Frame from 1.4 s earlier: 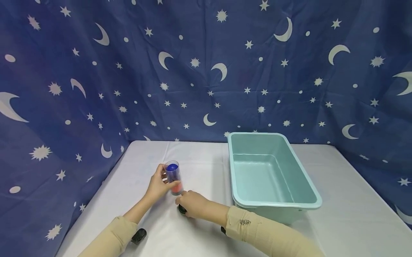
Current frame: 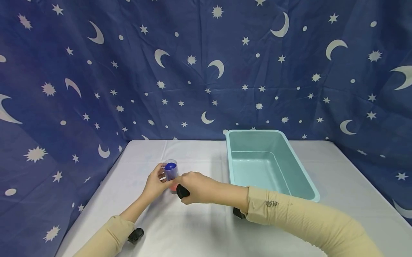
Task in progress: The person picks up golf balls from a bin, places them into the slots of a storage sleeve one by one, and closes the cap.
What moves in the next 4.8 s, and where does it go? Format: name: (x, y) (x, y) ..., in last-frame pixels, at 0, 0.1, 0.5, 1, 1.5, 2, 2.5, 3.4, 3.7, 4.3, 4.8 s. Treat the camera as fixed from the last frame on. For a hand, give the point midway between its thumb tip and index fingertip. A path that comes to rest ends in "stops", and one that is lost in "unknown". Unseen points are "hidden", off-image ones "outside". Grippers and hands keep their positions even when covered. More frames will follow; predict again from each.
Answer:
black round sleeve cap: (182, 191) (182, 192) (178, 178) (174, 159) (170, 159) (170, 163) stops
right hand: (178, 193) (176, 194) (175, 183) (171, 161) (167, 160) (170, 163) (169, 166) stops

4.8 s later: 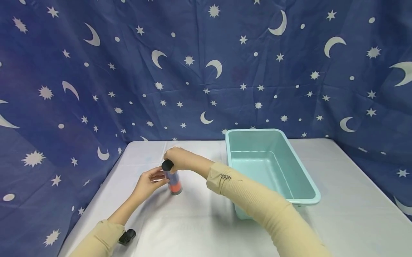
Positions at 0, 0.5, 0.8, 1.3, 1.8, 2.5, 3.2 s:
left hand: (167, 174) (164, 172) (160, 166) (161, 171) (159, 173) (158, 174) (161, 171)
right hand: (169, 169) (173, 164) (175, 165) (181, 170) (181, 167) (180, 168) (194, 162)

